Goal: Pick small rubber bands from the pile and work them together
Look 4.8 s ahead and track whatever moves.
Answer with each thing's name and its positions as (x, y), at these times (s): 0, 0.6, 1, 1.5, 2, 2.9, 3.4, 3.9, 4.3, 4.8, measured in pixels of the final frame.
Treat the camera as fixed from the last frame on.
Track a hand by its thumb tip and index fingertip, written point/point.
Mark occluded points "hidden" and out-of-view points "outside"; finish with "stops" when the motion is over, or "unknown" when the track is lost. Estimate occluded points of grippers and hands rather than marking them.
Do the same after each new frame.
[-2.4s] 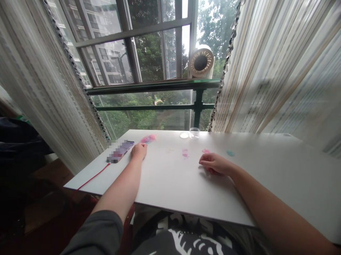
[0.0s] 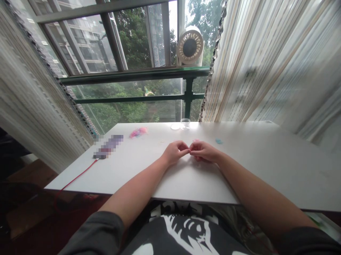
small blue rubber band: (190, 150) (190, 152) (190, 152) (190, 151) (190, 149) (194, 147) (222, 138) (220, 139) hidden hidden
left hand: (191, 151)/(187, 151) (191, 155)/(189, 153) (190, 153)/(189, 153) (190, 152)/(190, 153) (188, 150)/(188, 151) (186, 148)/(185, 149) (183, 145)/(182, 146) (183, 146)/(182, 147) (184, 147)/(183, 148) (145, 137)/(146, 134)
right hand: (189, 154)/(191, 153) (189, 153)/(192, 154) (190, 153)/(192, 154) (190, 153)/(192, 154) (190, 152)/(193, 153) (195, 147)/(196, 148) (223, 138)/(222, 139) (221, 139)/(220, 140) (209, 136)/(208, 139) (191, 151)/(193, 155)

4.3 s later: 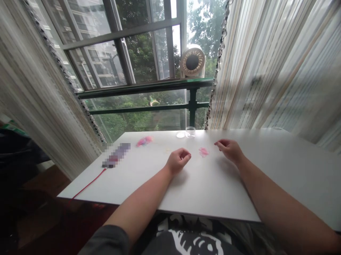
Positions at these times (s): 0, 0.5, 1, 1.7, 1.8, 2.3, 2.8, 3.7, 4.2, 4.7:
small pale rubber band: hidden hidden hidden (153, 146) (156, 146) (189, 161) (193, 163) stops
left hand: (190, 156)/(189, 157) (151, 145)/(153, 142) (149, 149)/(150, 148) (153, 147)/(154, 148) (156, 147)/(157, 148) (189, 162)/(189, 159) (193, 165)/(190, 162) (191, 166)/(190, 163) (190, 165)/(190, 163) (191, 166)/(192, 166)
right hand: (216, 143)/(215, 147) (197, 160)/(200, 164) (198, 161)/(201, 164) (198, 160)/(200, 164) (198, 160)/(200, 164) (194, 162)/(196, 164) stops

